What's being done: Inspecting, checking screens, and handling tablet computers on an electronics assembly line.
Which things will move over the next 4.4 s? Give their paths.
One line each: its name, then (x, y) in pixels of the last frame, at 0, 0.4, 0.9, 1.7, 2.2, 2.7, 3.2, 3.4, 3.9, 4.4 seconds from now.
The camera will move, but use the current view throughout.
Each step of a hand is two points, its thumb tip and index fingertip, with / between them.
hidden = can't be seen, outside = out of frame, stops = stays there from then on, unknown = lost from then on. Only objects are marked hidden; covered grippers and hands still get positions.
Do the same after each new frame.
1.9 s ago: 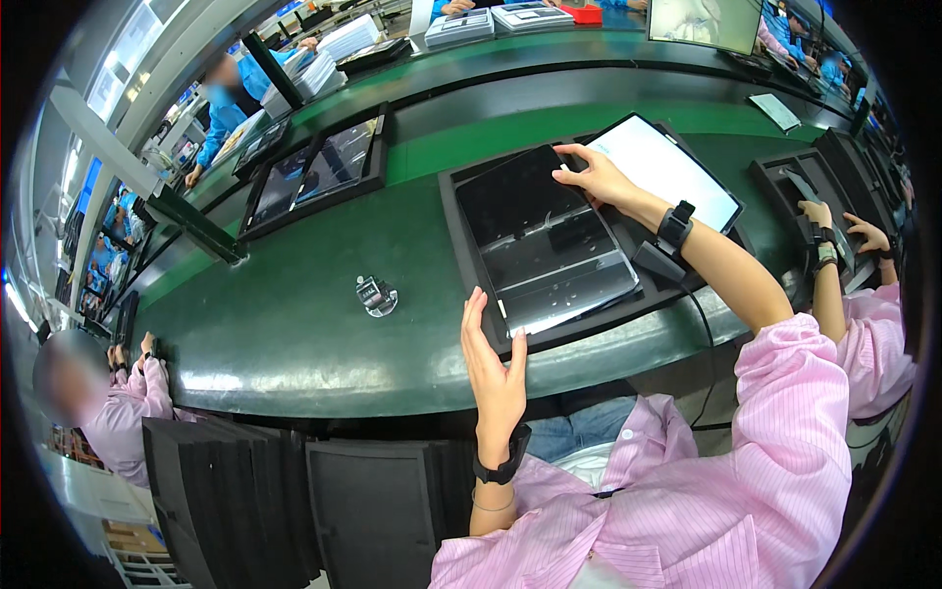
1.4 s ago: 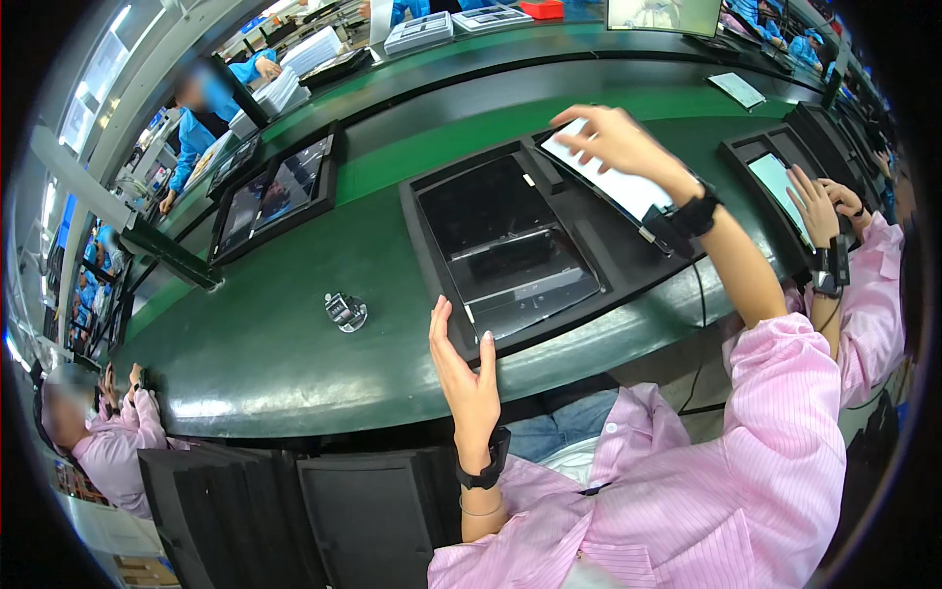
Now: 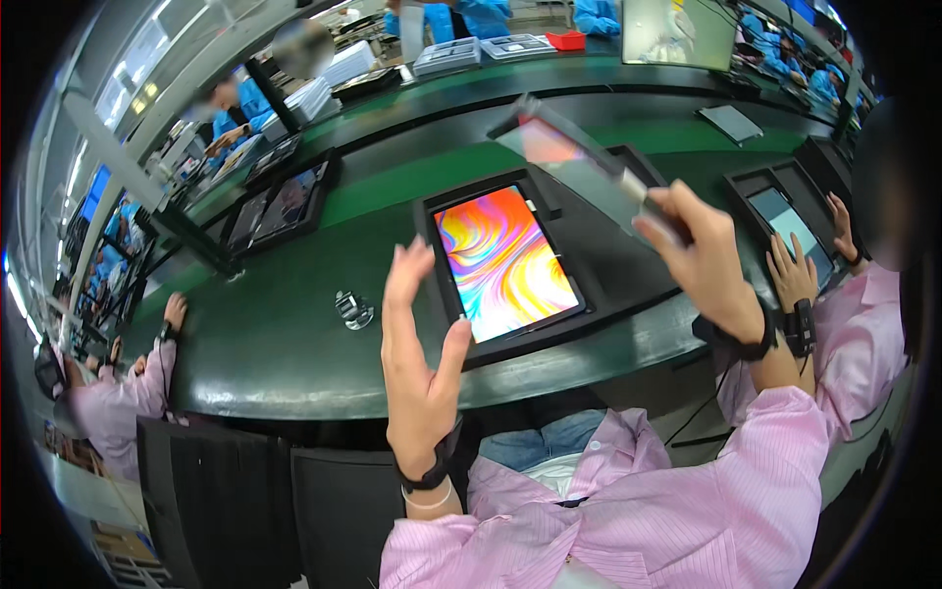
gray tablet with taped protective film: (586, 165) (481, 344) (512, 368) (553, 347) (550, 347) (566, 333) (567, 332) (569, 330) (577, 333) (570, 341)
left hand: (468, 327)/(441, 274) (458, 358)/(438, 294) (506, 399)/(460, 333) (514, 453)/(488, 367) (544, 474)/(499, 389) (571, 486)/(513, 387) (546, 466)/(511, 384) (546, 463)/(511, 380) (512, 448)/(530, 413) (496, 498)/(509, 465)
right hand: (651, 223)/(664, 207) (605, 336)/(618, 335) (630, 323)/(647, 320) (632, 267)/(624, 272) unknown

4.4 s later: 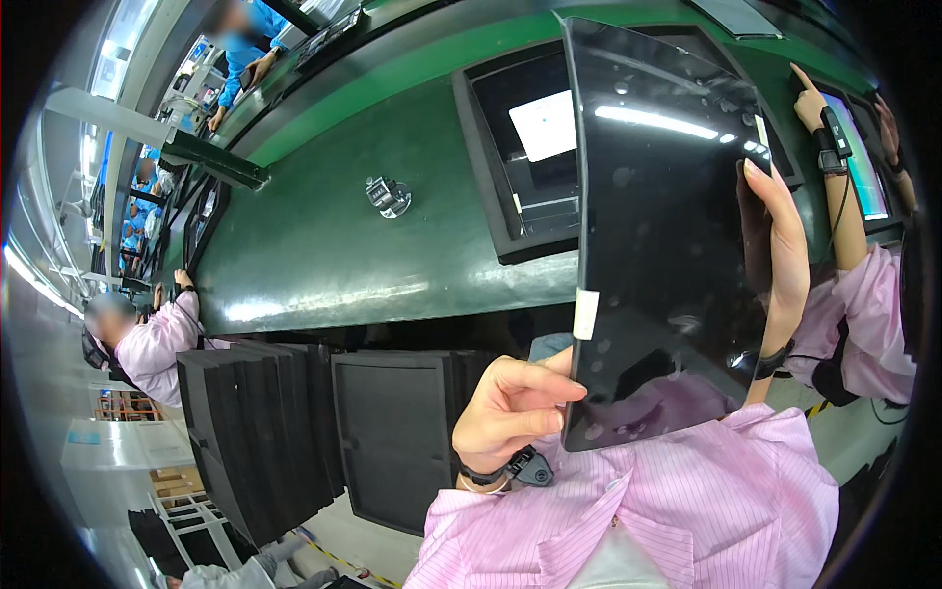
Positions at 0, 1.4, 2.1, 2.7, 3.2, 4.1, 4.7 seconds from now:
gray tablet with taped protective film: (665, 239) (670, 244) (665, 245) (660, 251) (653, 258) (680, 209) (675, 207)
black foam tray: (396, 439) (396, 439) (396, 439) (396, 439) (396, 439) (401, 439) (240, 349)
left hand: (548, 437)/(569, 399) (560, 395)/(569, 393) (572, 402)/(569, 416) (567, 409)/(597, 372) (551, 452)/(596, 401) (460, 452)/(445, 452) (287, 421)/(246, 414)
right hand: (755, 168)/(737, 141) (736, 175)/(717, 175) (740, 185)/(720, 167) (747, 174)/(728, 145) (733, 181)/(712, 152) (729, 168)/(714, 158) (732, 166)/(717, 149)

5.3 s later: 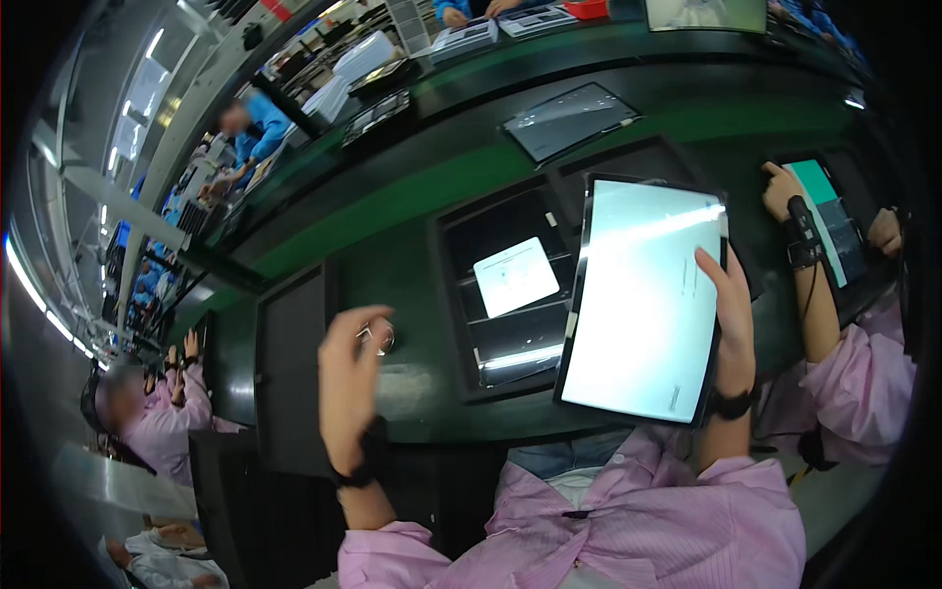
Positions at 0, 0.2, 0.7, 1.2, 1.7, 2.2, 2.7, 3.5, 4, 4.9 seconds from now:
gray tablet with taped protective film: (645, 299) (654, 279) (654, 277) (648, 277) (649, 269) (657, 279) (657, 267) (652, 280) (615, 323) (581, 346)
tablet with pale screen and protective film: (571, 122) (571, 122) (571, 122) (522, 134) (509, 133) (274, 276) (295, 413) (301, 406) stops
left hand: (391, 338)/(384, 316) (592, 396)/(588, 335) (636, 381)/(653, 334) (629, 378)/(652, 334) (634, 371)/(652, 327) (643, 345)/(655, 311) (653, 332)/(663, 303) (625, 348)/(601, 295) (589, 452)/(537, 367) (519, 506)/(550, 439)
right hand: (700, 252)/(697, 231) (681, 217)/(674, 211) (576, 140)/(574, 121) (567, 164)/(551, 130) (556, 130)/(539, 119) (349, 241)/(320, 244) (321, 449)/(312, 439) (693, 300)/(730, 257) (659, 301)/(647, 273) (648, 324)/(657, 264)

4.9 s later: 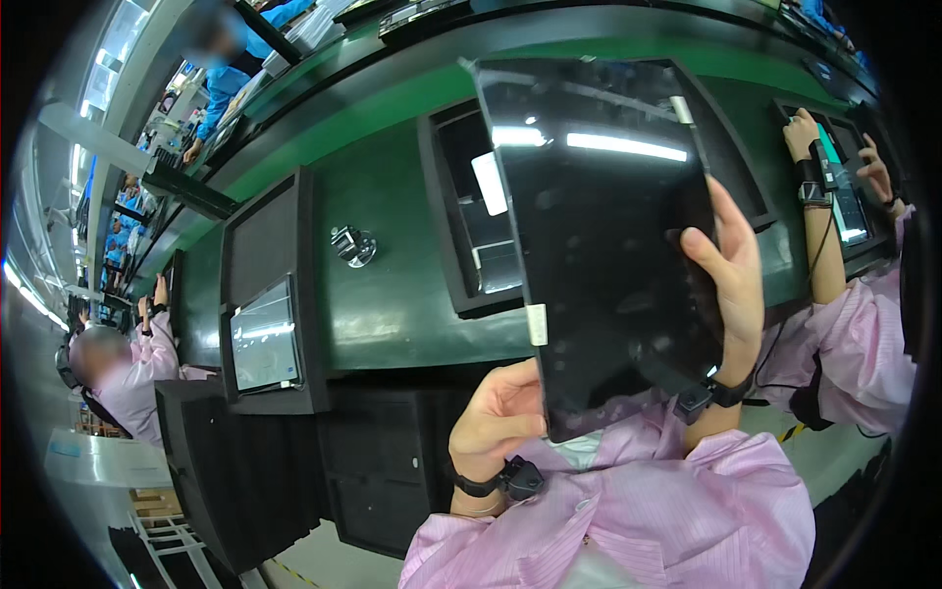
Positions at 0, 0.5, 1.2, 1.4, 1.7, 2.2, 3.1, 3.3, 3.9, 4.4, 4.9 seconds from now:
gray tablet with taped protective film: (606, 243) (594, 231) (593, 240) (594, 242) (595, 241) (593, 245) (630, 321) (702, 359) (724, 372) (716, 360) (719, 342)
left hand: (531, 447)/(567, 361) (536, 377)/(557, 314) (543, 390)/(562, 328) (548, 396)/(565, 331) (552, 396)/(566, 329) (529, 380)/(557, 332) (480, 463)/(511, 441) (678, 356)/(673, 393) (627, 413)/(626, 441) (607, 410)/(611, 435) (616, 406)/(626, 431)
right hand: (680, 226)/(684, 168) (643, 216)/(644, 172) (646, 224)/(647, 180) (648, 224)/(648, 179) (651, 224)/(649, 178) (652, 230)/(651, 180) (673, 266)/(638, 279) (643, 252)/(612, 284) (708, 220)/(704, 312) (695, 211)/(695, 301) (687, 205)/(692, 287)

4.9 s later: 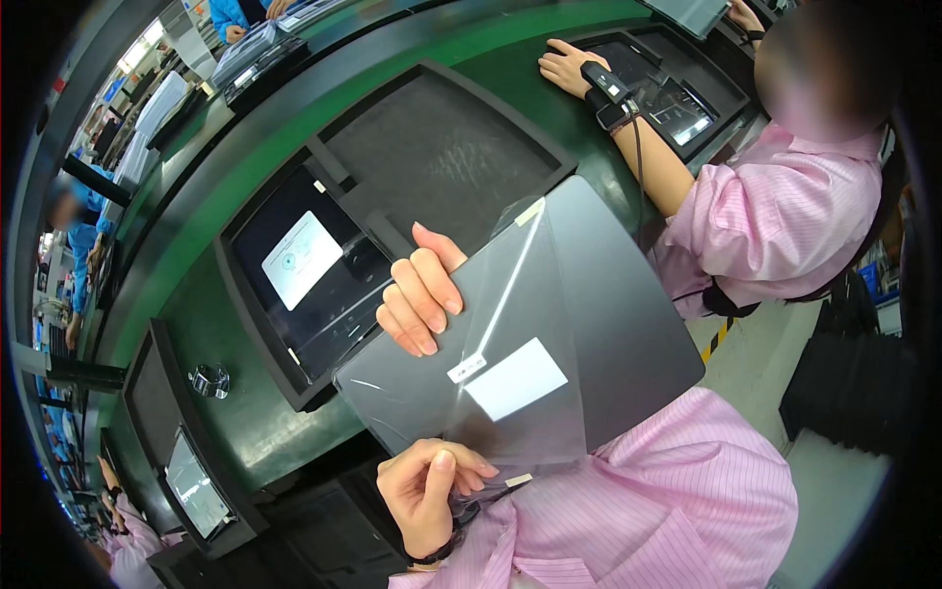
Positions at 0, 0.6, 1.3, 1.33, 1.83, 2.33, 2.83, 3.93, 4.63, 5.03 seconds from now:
gray tablet with taped protective film: (523, 342) (415, 396) (444, 411) (448, 407) (400, 448) (325, 487) (385, 478) (496, 450) (224, 520) (220, 476)
left hand: (443, 447)/(472, 460) (270, 558)/(323, 546) (324, 441)/(320, 399) (343, 429)/(317, 379) (286, 365)/(261, 288) outside/(213, 446) (287, 547)/(309, 534) outside/(322, 565) unknown
right hand: (428, 224)/(459, 306) (391, 288)/(387, 359) (400, 343)/(398, 400) (402, 338)/(401, 400) (386, 352)/(382, 385) (509, 379)/(517, 335) (441, 429)/(476, 389) (588, 316)/(568, 308) (364, 489)/(320, 476) (464, 495)/(434, 450)

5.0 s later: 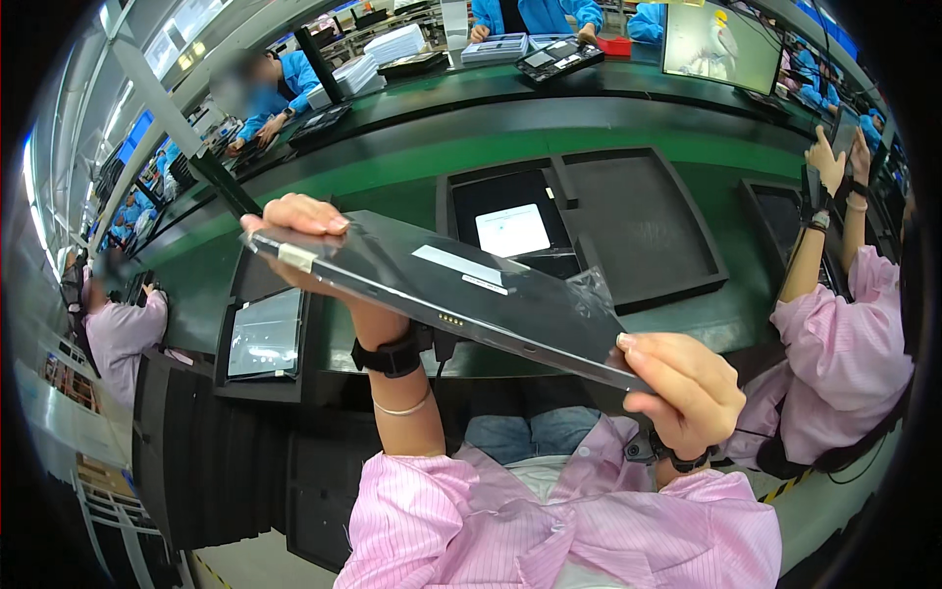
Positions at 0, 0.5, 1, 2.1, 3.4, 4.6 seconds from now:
gray tablet with taped protective film: (449, 294) (468, 323) (526, 310) (451, 381) (418, 366) (411, 380)
left hand: (236, 238)/(311, 233) (328, 171)/(379, 212) (384, 117)/(431, 178) (337, 212)/(345, 199) (343, 267)/(352, 264) (389, 276)/(391, 275)
right hand: (613, 405)/(630, 350) (586, 303)/(578, 316) (590, 202)/(577, 228) (559, 162)/(554, 188) (567, 479)/(551, 395) (539, 463)/(493, 429)

